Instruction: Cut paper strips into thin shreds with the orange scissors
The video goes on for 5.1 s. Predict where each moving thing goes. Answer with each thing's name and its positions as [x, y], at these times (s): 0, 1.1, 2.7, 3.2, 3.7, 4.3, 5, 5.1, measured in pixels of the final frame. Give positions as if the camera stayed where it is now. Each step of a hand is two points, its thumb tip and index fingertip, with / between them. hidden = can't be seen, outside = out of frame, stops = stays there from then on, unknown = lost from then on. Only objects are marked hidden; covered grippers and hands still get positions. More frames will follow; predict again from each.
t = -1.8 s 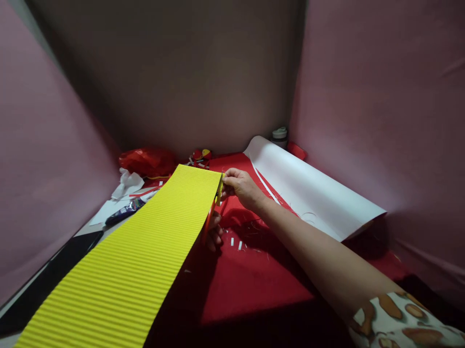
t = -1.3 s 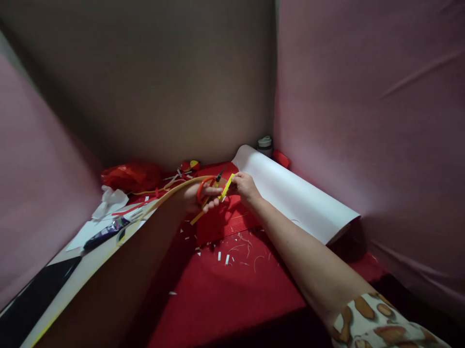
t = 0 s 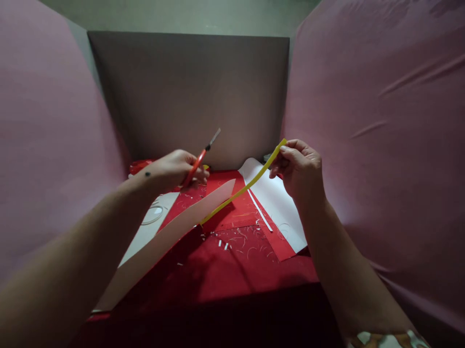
orange-handled scissors: [201, 159] [192, 190] [172, 184] [163, 183] [167, 179] [182, 186] [199, 191] [207, 198]
yellow corrugated paper sheet: [171, 237] [211, 216] stops
narrow yellow paper strip with white back: [246, 189] [288, 178] [226, 183] [227, 180] [226, 178] [225, 187] [232, 187] [234, 188]
left hand: [209, 177]/[204, 178] [197, 206]/[193, 205] [184, 194]/[177, 193] [180, 187]/[171, 186] [184, 186]/[176, 185] [197, 191]/[191, 189] [199, 203]/[196, 206] [202, 207]/[200, 209]
right hand: [284, 149]/[284, 152] [338, 136]/[341, 133] [279, 168]/[281, 167] [281, 171]/[283, 169] [278, 169]/[276, 172] [232, 189]/[232, 189] [227, 189]/[230, 189] [227, 190]/[229, 190]

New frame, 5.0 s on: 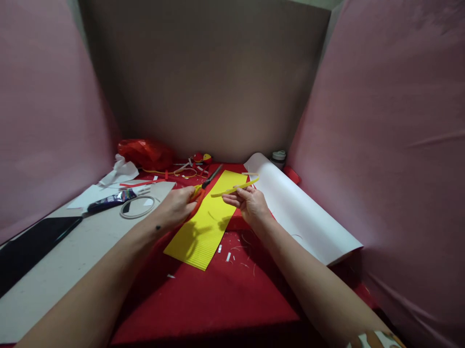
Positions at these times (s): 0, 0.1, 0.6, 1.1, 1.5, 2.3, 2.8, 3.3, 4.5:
orange-handled scissors: [202, 187] [210, 196] [214, 203] stops
left hand: [200, 202]/[197, 205] [204, 206]/[201, 208] [207, 214]/[203, 214] [209, 213]/[202, 215] [208, 214]/[202, 215] [207, 214]/[202, 220] stops
right hand: [235, 188]/[238, 188] [235, 189]/[238, 189] [234, 193]/[232, 190] [235, 193]/[233, 191] [235, 194]/[235, 193] [234, 196]/[233, 195] [233, 198]/[231, 197] [239, 193]/[243, 193] [235, 195]/[235, 192]

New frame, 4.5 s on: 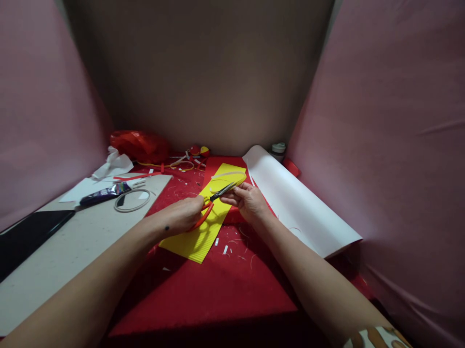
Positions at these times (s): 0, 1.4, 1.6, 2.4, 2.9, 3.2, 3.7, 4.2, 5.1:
orange-handled scissors: [211, 199] [211, 200] [212, 200] [215, 200] [199, 178] [199, 179] [189, 173] [179, 170] [172, 165]
narrow yellow paper strip with white back: [242, 179] [240, 181] [240, 180] [240, 182] [233, 185] [233, 183] [234, 180] [232, 179] [230, 177]
left hand: [206, 208]/[199, 216] [208, 208]/[199, 215] [206, 211]/[199, 218] [209, 210]/[203, 217] [206, 193]/[207, 188] [203, 199]/[202, 193] [196, 193]/[193, 188] [190, 189]/[184, 181] [187, 181]/[180, 174]
right hand: [232, 188]/[232, 184] [232, 186]/[233, 187] [232, 187]/[234, 186] [231, 188]/[234, 188] [232, 187]/[234, 187] [234, 186]/[236, 184] [241, 181]/[243, 178] [246, 178]/[250, 177] [246, 178]/[249, 178]

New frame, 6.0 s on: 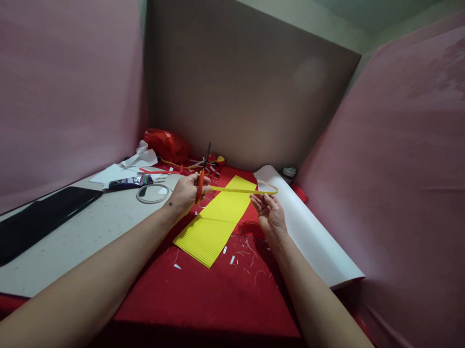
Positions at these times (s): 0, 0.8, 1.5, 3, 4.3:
orange-handled scissors: [203, 174] [230, 189] [224, 208] [226, 209] [227, 212]
narrow yellow paper strip with white back: [248, 191] [251, 200] [260, 195] stops
left hand: [214, 189]/[208, 183] [239, 210]/[232, 203] [221, 217]/[214, 219] [226, 217]/[217, 221] [222, 225]/[216, 229]
right hand: [264, 194]/[268, 196] [237, 206]/[238, 204] [248, 204]/[248, 199] stops

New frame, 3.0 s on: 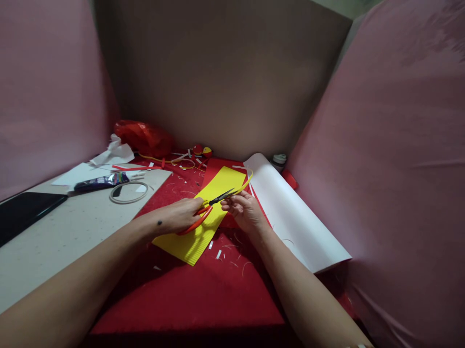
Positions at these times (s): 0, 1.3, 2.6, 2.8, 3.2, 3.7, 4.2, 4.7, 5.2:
orange-handled scissors: [209, 204] [210, 206] [208, 185] [205, 182] [200, 177] [202, 174] [193, 168] [193, 179] [217, 190]
narrow yellow paper strip with white back: [246, 185] [246, 186] [240, 191] [240, 190] [239, 191] [233, 194] [231, 192] [241, 195] [226, 208]
left hand: [209, 212]/[199, 217] [205, 221]/[198, 225] [214, 204]/[208, 200] [210, 203]/[206, 196] [205, 197]/[203, 191] [206, 196]/[203, 189] [206, 187]/[199, 182] [208, 186]/[202, 189] [223, 213]/[218, 205]
right hand: [231, 198]/[231, 193] [230, 199]/[231, 195] [235, 194]/[235, 192] [237, 194]/[238, 192] [238, 193]/[234, 200] [239, 195]/[233, 195] [240, 195]/[235, 193] [243, 193]/[235, 190] [231, 203]/[225, 200]

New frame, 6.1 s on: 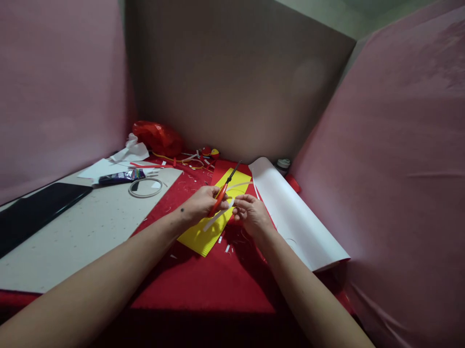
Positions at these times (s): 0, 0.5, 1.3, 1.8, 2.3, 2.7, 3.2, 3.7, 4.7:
orange-handled scissors: [226, 186] [220, 185] [225, 187] [225, 198] [227, 205] stops
narrow yellow paper strip with white back: [232, 202] [242, 193] [246, 190] [255, 189] stops
left hand: [232, 207]/[227, 201] [231, 197]/[223, 202] [234, 208]/[226, 200] [223, 209]/[217, 212] [224, 214]/[216, 217] [224, 213]/[216, 216] [222, 215]/[216, 217] [222, 217]/[216, 218] [222, 213]/[213, 219]
right hand: [233, 201]/[237, 199] [242, 192]/[247, 186] [231, 202]/[232, 202] [244, 197]/[248, 195] [246, 197]/[254, 193] [246, 197]/[254, 193] [246, 198]/[255, 194] [247, 198]/[255, 194] [250, 196]/[252, 195]

